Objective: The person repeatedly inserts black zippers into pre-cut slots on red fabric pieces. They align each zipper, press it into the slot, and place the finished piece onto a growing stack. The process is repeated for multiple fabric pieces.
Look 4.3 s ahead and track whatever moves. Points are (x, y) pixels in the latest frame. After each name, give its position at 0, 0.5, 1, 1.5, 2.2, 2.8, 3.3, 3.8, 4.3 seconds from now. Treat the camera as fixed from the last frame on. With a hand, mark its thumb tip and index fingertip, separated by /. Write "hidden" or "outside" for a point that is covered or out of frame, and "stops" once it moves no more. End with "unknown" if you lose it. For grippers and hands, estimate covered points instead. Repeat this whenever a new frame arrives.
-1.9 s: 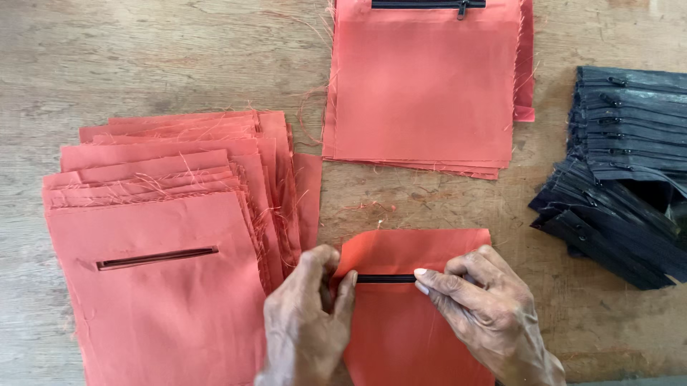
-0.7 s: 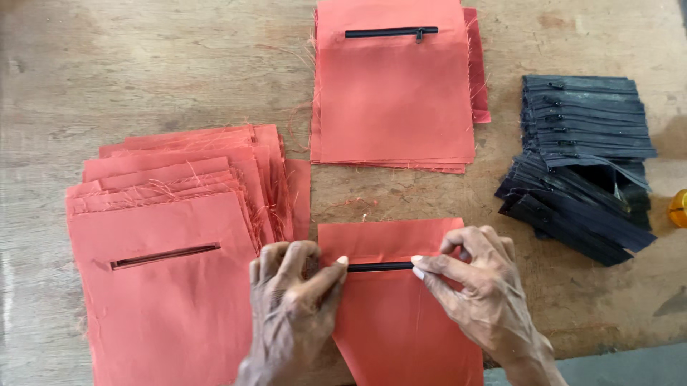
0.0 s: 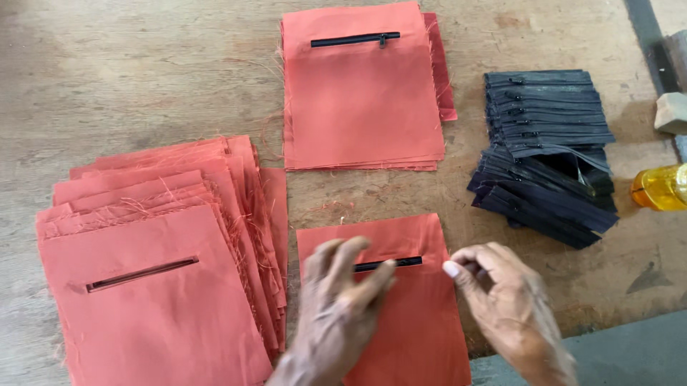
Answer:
left hand: (383, 288)/(388, 267) (382, 265)/(388, 249) (363, 305)/(391, 271) (365, 304)/(394, 269) (369, 293)/(384, 271) (369, 292)/(384, 269) (369, 298)/(381, 272) (408, 310)/(406, 269) (422, 282)/(401, 241)
right hand: (451, 266)/(458, 260) (436, 271)/(440, 259) (419, 280)/(413, 265) (434, 278)/(413, 265) (424, 277)/(406, 253) (412, 273)/(406, 259) (418, 235)/(420, 229) (452, 265)/(462, 260) (451, 269)/(467, 266)

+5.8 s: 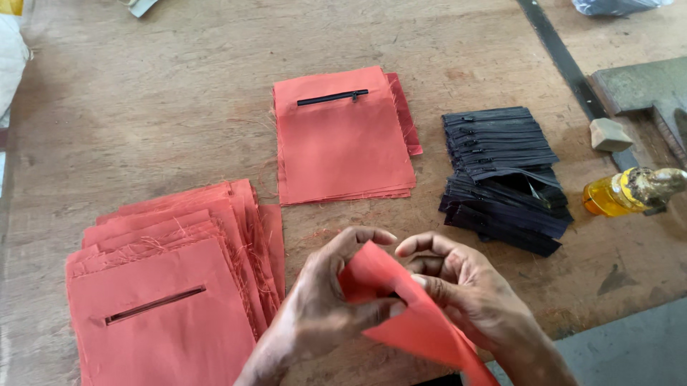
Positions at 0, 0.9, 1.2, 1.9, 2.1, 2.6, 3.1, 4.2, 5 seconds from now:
red fabric piece with black zipper: (413, 313) (391, 331) (391, 327) (377, 315) (373, 308) (372, 307) (373, 308) (372, 312) (372, 316)
left hand: (395, 312)/(390, 248) (385, 314)/(379, 234) (383, 315)/(386, 237) (326, 282)/(316, 223) (327, 246)/(323, 244) (388, 283)/(393, 270) (384, 279)/(390, 265) (356, 288)/(366, 270) (356, 278)/(360, 231)
right hand: (414, 274)/(399, 248) (408, 294)/(394, 255) (401, 282)/(378, 258) (420, 288)/(430, 260) (435, 267)/(438, 250) (409, 278)/(405, 260) (405, 282)/(394, 265) (391, 287)/(378, 271) (429, 264)/(431, 252)

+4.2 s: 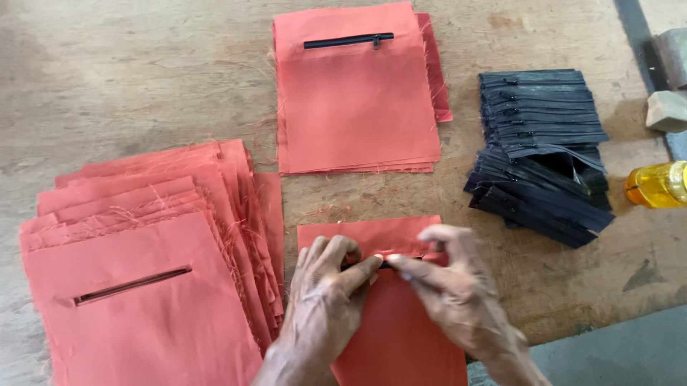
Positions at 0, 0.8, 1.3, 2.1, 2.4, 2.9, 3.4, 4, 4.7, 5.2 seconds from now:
red fabric piece with black zipper: (383, 306) (384, 311) (400, 314) (425, 293) (404, 266) (361, 93) (357, 86) stops
black zipper: (537, 218) (537, 218) (537, 218) (537, 218) hidden hidden hidden (553, 202) (685, 275) (442, 261)
left hand: (367, 279)/(380, 260) (367, 268)/(377, 215) (386, 273)/(384, 252) (356, 284)/(341, 274) (331, 240)/(335, 213) (288, 44)/(260, 10) (306, 45)/outside (476, 224)/(524, 167) (499, 231)/(548, 183) (428, 266)/(424, 247)
right hand: (405, 278)/(394, 261) (460, 263)/(464, 249) (454, 290)/(478, 232) (484, 248)/(478, 232) (466, 221)/(460, 201) (424, 43)/(427, 20) (447, 39)/(456, 4) (514, 210)/(526, 193) outside (480, 260)/(478, 247)

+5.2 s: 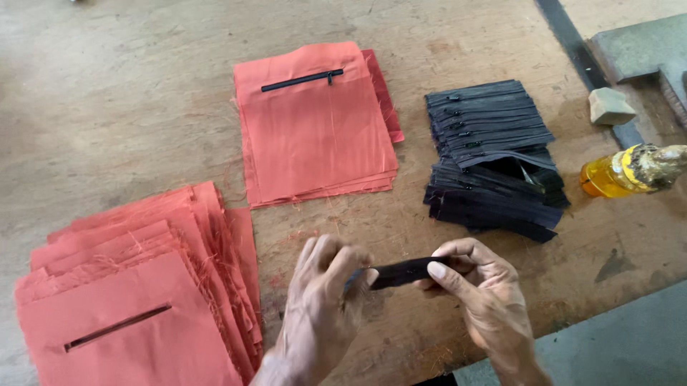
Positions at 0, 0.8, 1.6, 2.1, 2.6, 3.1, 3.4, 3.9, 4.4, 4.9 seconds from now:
red fabric piece with slot: (129, 345) (129, 345) (129, 345) (129, 345) (129, 345) (121, 370) outside (257, 352) outside (357, 381)
black zipper: (403, 272) (336, 324) (354, 306) (352, 308) (337, 314) stops
left hand: (379, 279)/(371, 261) (352, 347)/(356, 331) (351, 314)/(348, 302) (340, 321)/(336, 302) (195, 326)/(172, 319) (152, 339)/(152, 332) outside (176, 357)/(134, 352) outside outside/(287, 385)
right hand: (437, 267)/(435, 255) (394, 316)/(394, 307) (388, 299)/(396, 276) (397, 298)/(398, 277) (346, 314)/(335, 300) (200, 349)/(168, 326) (193, 347)/(176, 320) (278, 312)/(270, 299) (500, 318)/(489, 295) (414, 338)/(414, 327)

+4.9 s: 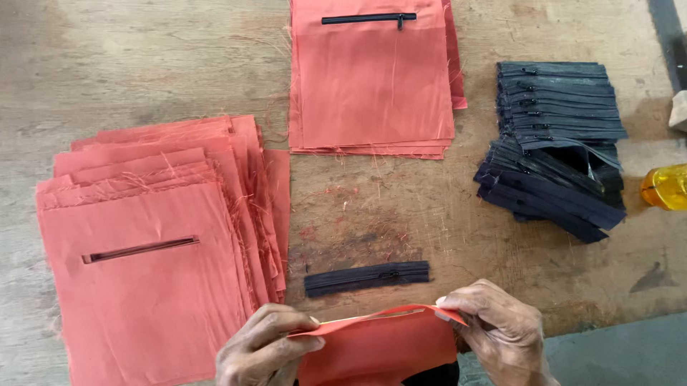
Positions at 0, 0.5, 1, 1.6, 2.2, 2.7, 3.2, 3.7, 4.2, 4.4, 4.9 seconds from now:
red fabric piece with slot: (378, 345) (372, 339) (373, 338) (371, 335) (369, 338) (368, 336) (368, 342) (373, 334) stops
left hand: (314, 341)/(313, 338) (299, 327)/(293, 328) (300, 320)/(289, 327) (298, 323)/(287, 326) (294, 317)/(286, 322) (290, 312)/(282, 313) (298, 321)/(276, 268) (295, 308)/(283, 309) (295, 316)/(291, 305) stops
right hand: (443, 314)/(446, 304) (440, 298)/(444, 288) (439, 296)/(443, 285) (435, 295)/(441, 284) (436, 294)/(440, 283) (434, 294)/(440, 283) (437, 295)/(442, 283) (439, 292)/(446, 282) (440, 293)/(445, 284) (442, 293)/(445, 283) (442, 292)/(447, 278)

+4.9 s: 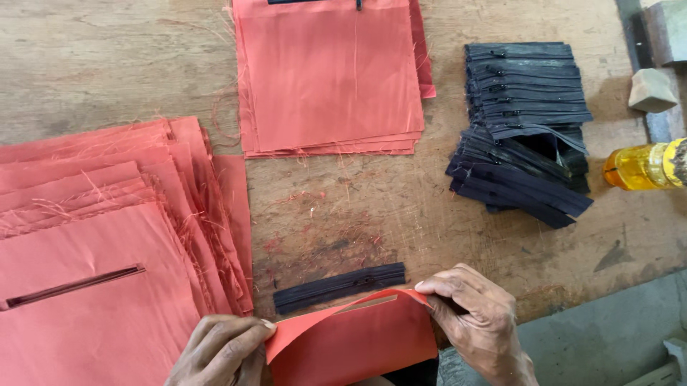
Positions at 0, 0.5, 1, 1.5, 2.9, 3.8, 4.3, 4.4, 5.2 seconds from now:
red fabric piece with slot: (354, 341) (348, 338) (348, 336) (350, 329) (353, 323) (339, 328) stops
left hand: (263, 332)/(264, 324) (268, 317)/(254, 310) (267, 308)/(250, 307) (264, 315)/(255, 310) (271, 304)/(259, 297) (282, 302)/(257, 281) (273, 303)/(254, 287) stops
right hand: (418, 296)/(423, 283) (416, 283)/(422, 271) (414, 279)/(419, 266) (411, 276)/(419, 270) (389, 288)/(386, 277) (357, 296)/(350, 284) (354, 298)/(340, 285) stops

